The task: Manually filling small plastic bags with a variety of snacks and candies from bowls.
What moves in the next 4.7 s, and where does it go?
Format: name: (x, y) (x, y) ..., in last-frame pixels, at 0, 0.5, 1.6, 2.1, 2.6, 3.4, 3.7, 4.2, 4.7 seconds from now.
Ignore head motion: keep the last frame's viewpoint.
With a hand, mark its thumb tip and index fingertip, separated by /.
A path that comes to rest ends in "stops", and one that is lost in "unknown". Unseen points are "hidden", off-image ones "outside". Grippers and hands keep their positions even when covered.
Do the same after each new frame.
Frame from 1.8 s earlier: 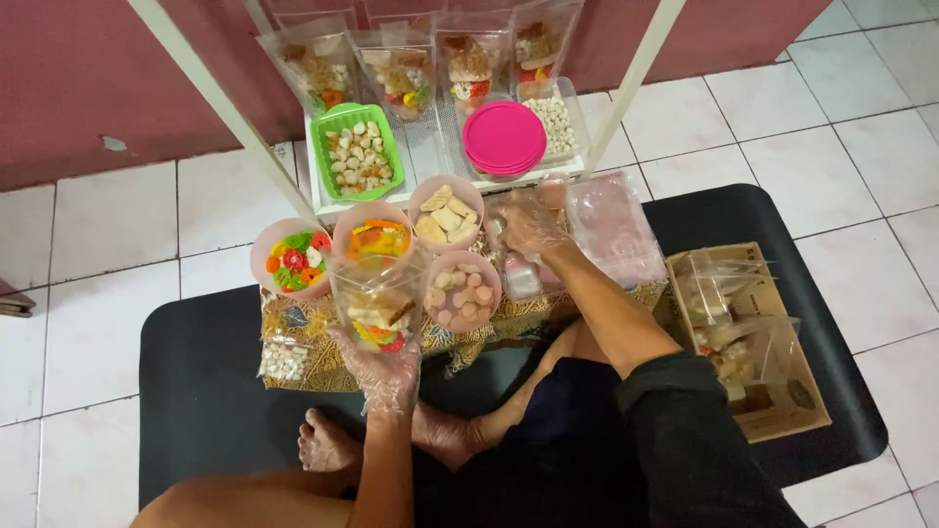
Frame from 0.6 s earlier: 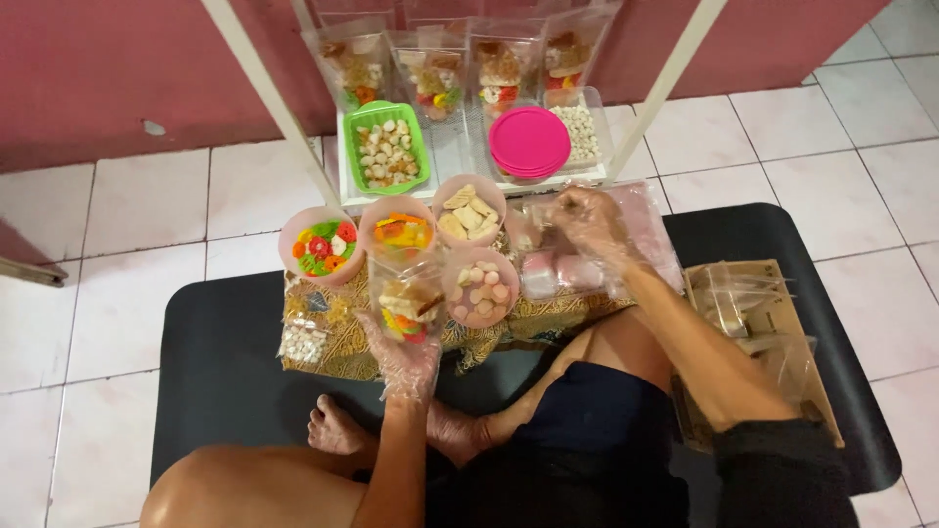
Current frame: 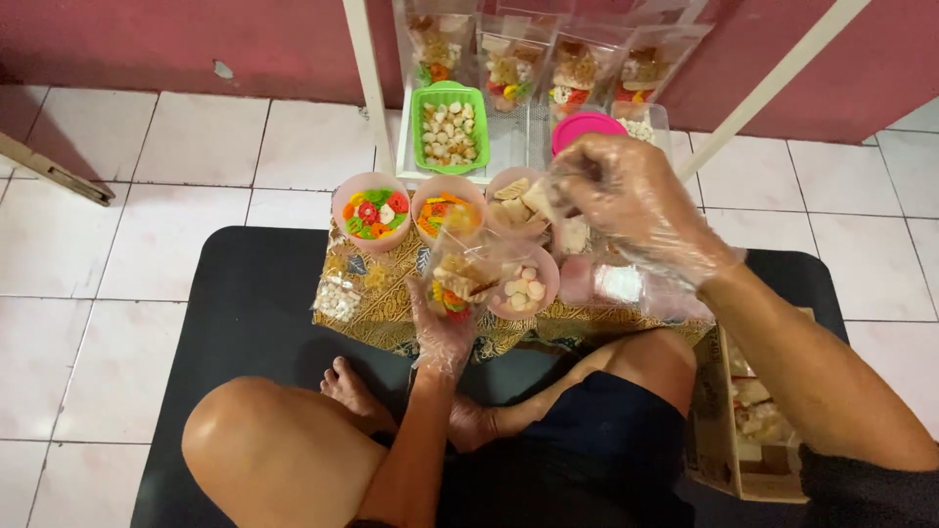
clear zip pouch filled with mixed snacks: (462, 274) (464, 271) (469, 270) (471, 271) (472, 266) (488, 272) (467, 240) (544, 230) (580, 217)
small sachet of pale seasoning: (546, 199) (480, 235) (488, 250) (487, 257) (482, 252) (496, 265) hidden hidden hidden
left hand: (398, 267)/(439, 247) (401, 267)/(443, 247) (404, 265)/(455, 258) (404, 261)/(456, 254) (407, 262)/(459, 254) (421, 261)/(461, 243) (394, 254)/(426, 211) (443, 208)/(456, 198) (592, 274)/(571, 177)
right hand: (569, 186)/(554, 177) (486, 210)/(481, 223) (498, 207)/(506, 226) (500, 219)/(507, 240) (508, 222)/(494, 225) (500, 247)/(512, 245) (529, 195)/(587, 70) (596, 163)/(595, 159) (652, 162)/(643, 156)

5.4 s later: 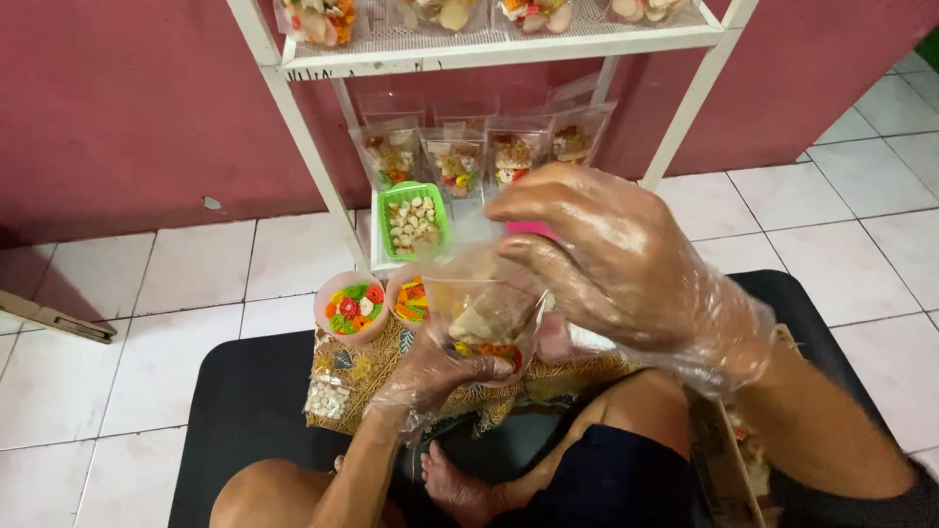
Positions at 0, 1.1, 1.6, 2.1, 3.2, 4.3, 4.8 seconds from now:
clear zip pouch filled with mixed snacks: (481, 305) (483, 316) (485, 305) (494, 317) (480, 317) (472, 324) (469, 329)
left hand: (502, 375)/(499, 324) (501, 372)/(498, 311) (491, 379)/(486, 301) (450, 310)/(453, 269) (451, 308)/(455, 290) (438, 305)/(440, 283) (440, 308)/(444, 291)
right hand: (501, 251)/(498, 211) (490, 264)/(476, 245) (554, 329)/(530, 223) (533, 270)/(531, 268) (501, 301)/(522, 271) (513, 304)/(509, 263) (508, 321)/(518, 292)

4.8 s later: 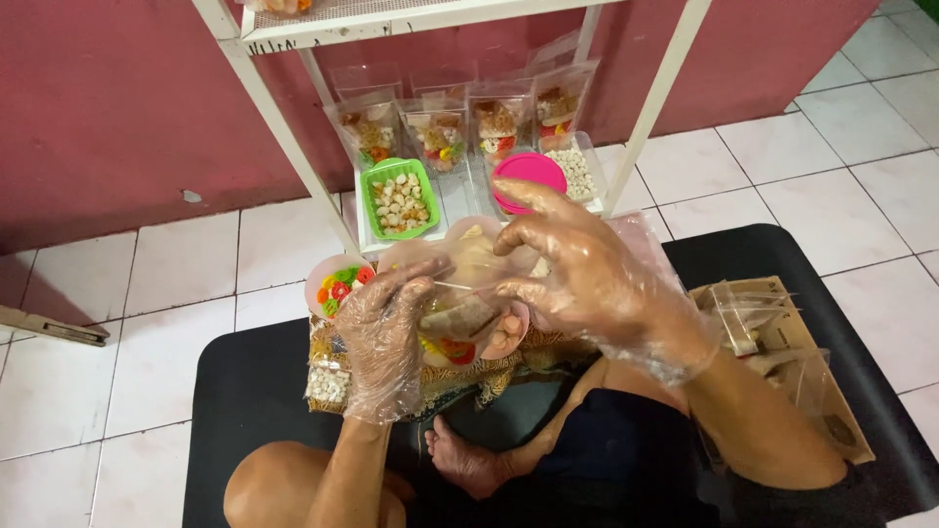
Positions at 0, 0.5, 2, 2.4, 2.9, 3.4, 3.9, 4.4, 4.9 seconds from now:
clear zip pouch filled with mixed snacks: (459, 305) (461, 307) (455, 303) (459, 298) (466, 297) (470, 297) (474, 299) (478, 299) (484, 297)
left hand: (429, 286)/(431, 269) (432, 287)/(435, 269) (440, 284)/(407, 256) (424, 285)/(393, 261) (441, 287)/(415, 268) (445, 286)/(419, 263) (451, 288)/(427, 272) (459, 298)/(435, 271) (453, 291)/(426, 264)
right hand: (498, 293)/(507, 263) (507, 307)/(494, 300) (475, 287)/(474, 216) (507, 272)/(538, 226) (513, 268)/(533, 245) (513, 269)/(529, 248) (509, 269)/(529, 243) (501, 279)/(523, 250) (515, 273)/(545, 252)

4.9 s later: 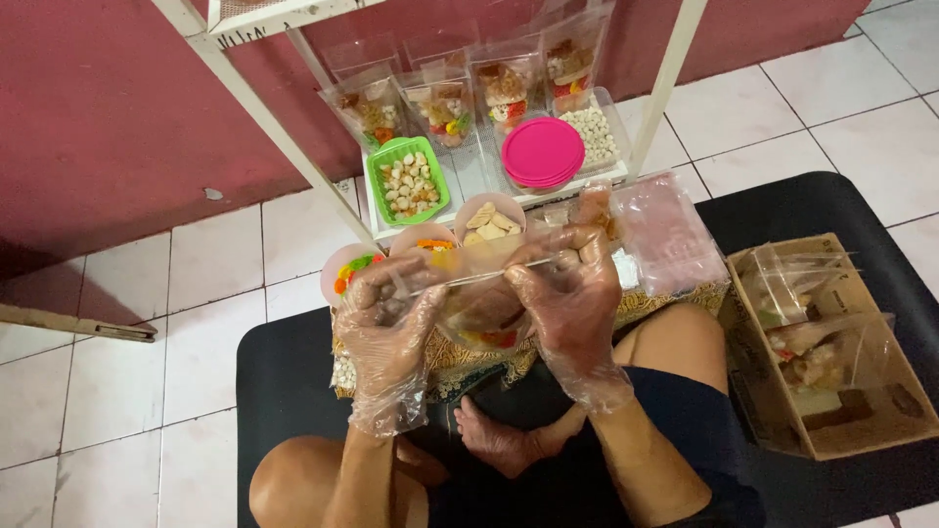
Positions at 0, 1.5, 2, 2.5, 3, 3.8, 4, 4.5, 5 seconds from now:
clear zip pouch filled with mixed snacks: (478, 298) (485, 299) (487, 300) (483, 304) (479, 308) (496, 300) (500, 304) (542, 340) outside
left hand: (446, 292)/(414, 267) (451, 297)/(433, 285) (453, 292)/(439, 282) (469, 308)/(442, 286) (471, 314)/(445, 293) (465, 308)/(467, 290) (460, 304)/(441, 295) (468, 319)/(472, 292) (490, 317)/(494, 267)
right hand: (510, 269)/(541, 243) (516, 273)/(547, 250) (514, 280)/(543, 259) (490, 297)/(516, 262) (480, 303)/(500, 266) (538, 288)/(538, 280) (533, 294)/(532, 279) (585, 342)/(569, 315) outside

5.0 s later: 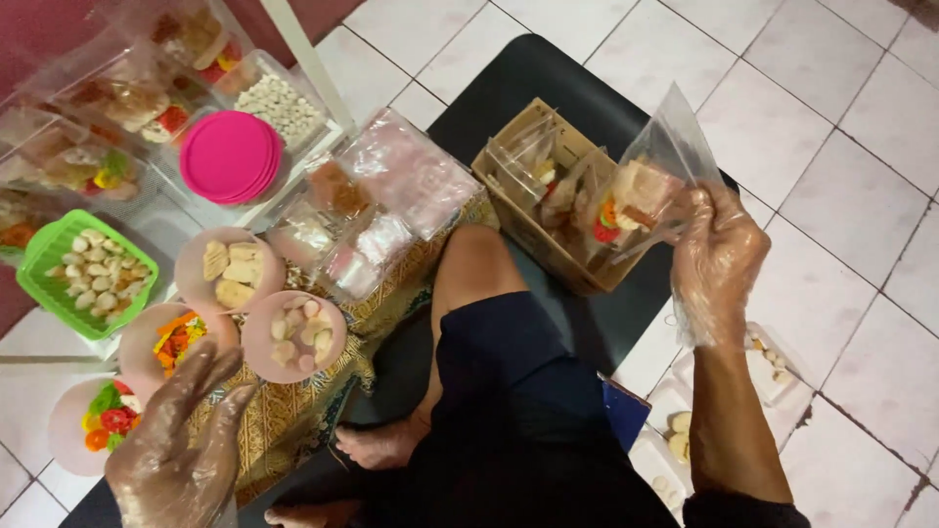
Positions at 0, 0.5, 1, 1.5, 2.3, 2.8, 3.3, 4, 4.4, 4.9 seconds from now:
clear zip pouch filled with mixed snacks: (646, 191) (589, 214) (580, 214) stops
empty clear zip pouch: hidden hidden hidden hidden (406, 172) (392, 126) (226, 370) (255, 384) (268, 376) (268, 369)
left hand: (247, 401)/(207, 354) (272, 397)/(251, 355) (260, 406)/(239, 373) (134, 461)/(77, 451) (241, 471)/(205, 441) (255, 441)/(216, 410) (223, 406)/(218, 403) (276, 475)/(221, 444) (281, 457)/(243, 417) (273, 453)/(256, 405)
right hand: (694, 198)/(685, 182) (604, 227)/(598, 220) (571, 244)/(569, 237) (597, 255)/(597, 246) (438, 185)/(453, 164) (436, 180)/(430, 173) (317, 396)/(306, 338) (278, 427)/(260, 398) (279, 404)/(265, 392) (290, 391)/(273, 388)

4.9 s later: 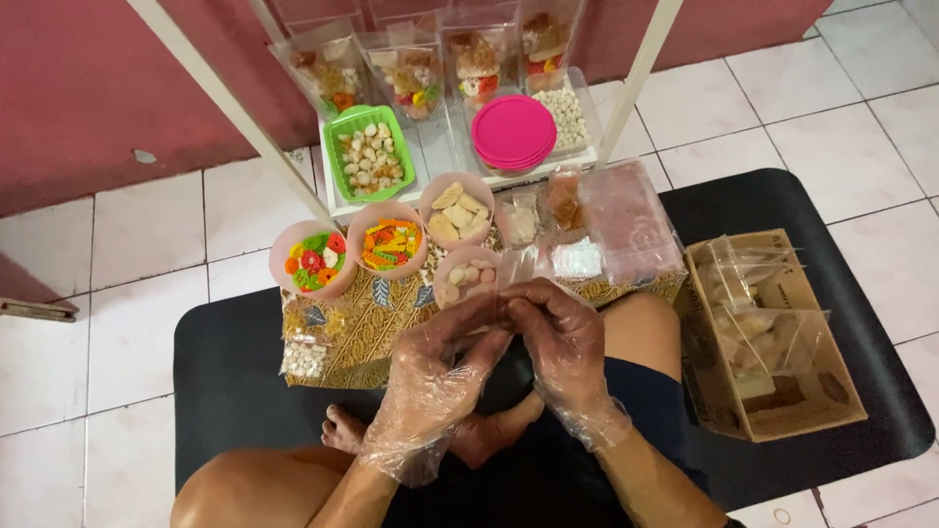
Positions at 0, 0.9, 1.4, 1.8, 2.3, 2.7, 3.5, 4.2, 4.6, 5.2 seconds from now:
empty clear zip pouch: (511, 282) (505, 267) (491, 258) (511, 258) (431, 229) (460, 204) (489, 244) (459, 280) (481, 275) (480, 270)
left hand: (495, 342)/(502, 301) (483, 326)/(477, 310) (496, 341)/(490, 306) (471, 290)/(467, 307) (466, 300)/(472, 296) (485, 311)/(488, 287) (545, 370)/(536, 351) (504, 319)/(486, 261) (519, 355)/(503, 309) (522, 340)/(487, 283)
right hand: (510, 308)/(503, 297) (504, 319)/(518, 309) (499, 314)/(499, 328) (483, 309)/(498, 332) (512, 337)/(489, 299) (544, 328)/(486, 283) (589, 347)/(516, 251) (474, 382)/(455, 337) (453, 349)/(467, 292) (468, 345)/(470, 308)

